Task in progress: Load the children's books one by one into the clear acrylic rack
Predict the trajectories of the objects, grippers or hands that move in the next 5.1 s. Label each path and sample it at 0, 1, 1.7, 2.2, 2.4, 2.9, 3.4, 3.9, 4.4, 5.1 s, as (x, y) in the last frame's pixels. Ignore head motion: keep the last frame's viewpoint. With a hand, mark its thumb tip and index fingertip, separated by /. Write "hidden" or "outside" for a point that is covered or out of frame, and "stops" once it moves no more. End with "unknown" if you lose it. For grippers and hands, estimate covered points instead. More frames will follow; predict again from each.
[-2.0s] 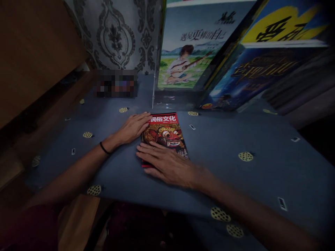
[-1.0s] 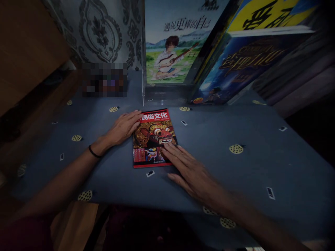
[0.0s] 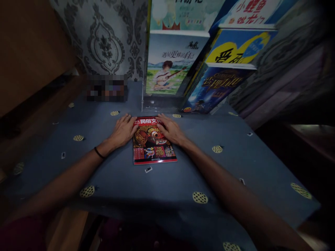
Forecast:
red folk culture book with mask cover: (152, 138) (152, 138) (153, 134) (145, 134) (143, 135) (147, 132) (159, 97) (160, 94) (185, 53) (183, 82)
left hand: (137, 125)/(137, 119) (133, 121)/(132, 113) (140, 120)/(141, 114) (133, 115)/(134, 112) (132, 114)/(133, 112) (133, 112)/(134, 111) (131, 83)/(137, 85) (134, 95)/(136, 99) (146, 57)/(143, 76) (155, 81)/(152, 86)
right hand: (157, 125)/(153, 119) (157, 125)/(153, 119) (162, 120)/(164, 108) (161, 124)/(153, 127) (158, 130)/(152, 129) (161, 127)/(155, 122) (168, 106)/(163, 101) (168, 104)/(163, 100) (190, 67)/(179, 66) (191, 76)/(182, 82)

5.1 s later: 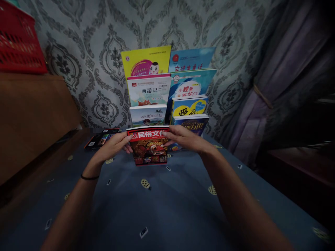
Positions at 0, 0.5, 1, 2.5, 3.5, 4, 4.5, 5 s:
red folk culture book with mask cover: (149, 145) (152, 124) (151, 122) (149, 123) (150, 121) (150, 119) stops
left hand: (136, 138)/(135, 141) (135, 121)/(136, 123) (131, 119)/(133, 121) (132, 123)/(135, 123) (135, 123)/(129, 106) (132, 118)/(133, 115) (131, 117)/(133, 120) (131, 117)/(133, 119)
right hand: (159, 135)/(156, 136) (169, 118)/(163, 116) (168, 118)/(162, 116) (166, 119)/(160, 117) (166, 117)/(162, 116) (165, 111)/(163, 108) (164, 110)/(164, 103) (164, 115)/(164, 112)

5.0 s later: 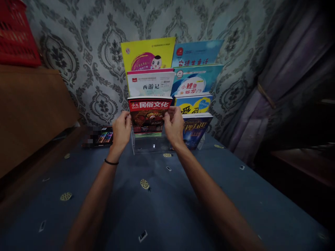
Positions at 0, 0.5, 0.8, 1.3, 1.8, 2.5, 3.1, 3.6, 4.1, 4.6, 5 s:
left hand: (130, 115)/(133, 116) (132, 119)/(134, 116) (133, 120)/(134, 116) (134, 122)/(135, 117) (134, 124)/(135, 117) (134, 125)/(134, 114) (134, 125)/(135, 114) (134, 126)/(136, 117) stops
right hand: (166, 113)/(166, 109) (164, 116)/(163, 108) (164, 116)/(162, 109) (163, 118)/(162, 113) (162, 119)/(162, 112) (161, 121)/(161, 109) stops

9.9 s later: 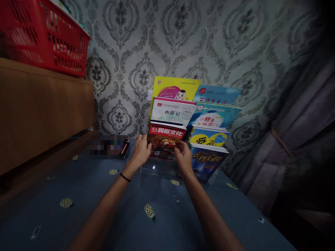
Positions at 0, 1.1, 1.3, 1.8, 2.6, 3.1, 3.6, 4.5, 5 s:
black and orange animal book with lion cover: (112, 146) (112, 146) (112, 147) (110, 148) (106, 158) (119, 186) (140, 204) (136, 204) (135, 200)
left hand: (149, 144)/(150, 136) (132, 144)/(132, 139) (125, 159)/(121, 148) (115, 157)/(117, 151) (104, 168)/(109, 163) (119, 202)/(124, 198) (147, 215)/(147, 206) (120, 180)/(126, 180) (120, 171)/(125, 171)
right hand: (174, 147)/(175, 140) (155, 184)/(156, 168) (151, 194)/(145, 181) (149, 195)/(144, 187) (149, 195)/(143, 189) (153, 189)/(146, 183) (150, 197)/(144, 191) (109, 236)/(101, 222) (111, 218)/(105, 207)

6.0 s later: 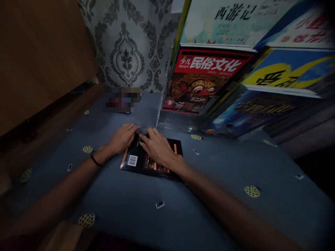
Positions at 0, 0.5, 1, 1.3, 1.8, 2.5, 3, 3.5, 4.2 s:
black and orange animal book with lion cover: (152, 155) (154, 156) (158, 155) (157, 155) (156, 156) (159, 155) (163, 148) (168, 152) (168, 167)
left hand: (134, 133)/(140, 129) (135, 133)/(140, 130) (172, 182)/(182, 177) (181, 189)/(186, 178) (180, 149)/(182, 144) (162, 178)/(163, 160) (156, 161)/(164, 159) (166, 132)/(156, 133) (147, 141)/(149, 140)
right hand: (140, 143)/(139, 136) (180, 147)/(174, 140) (182, 147)/(175, 140) (183, 147)/(176, 141) (187, 147)/(177, 142) (181, 151)/(172, 146) (192, 149)/(176, 157) (199, 151)/(187, 139) (188, 146)/(188, 155)

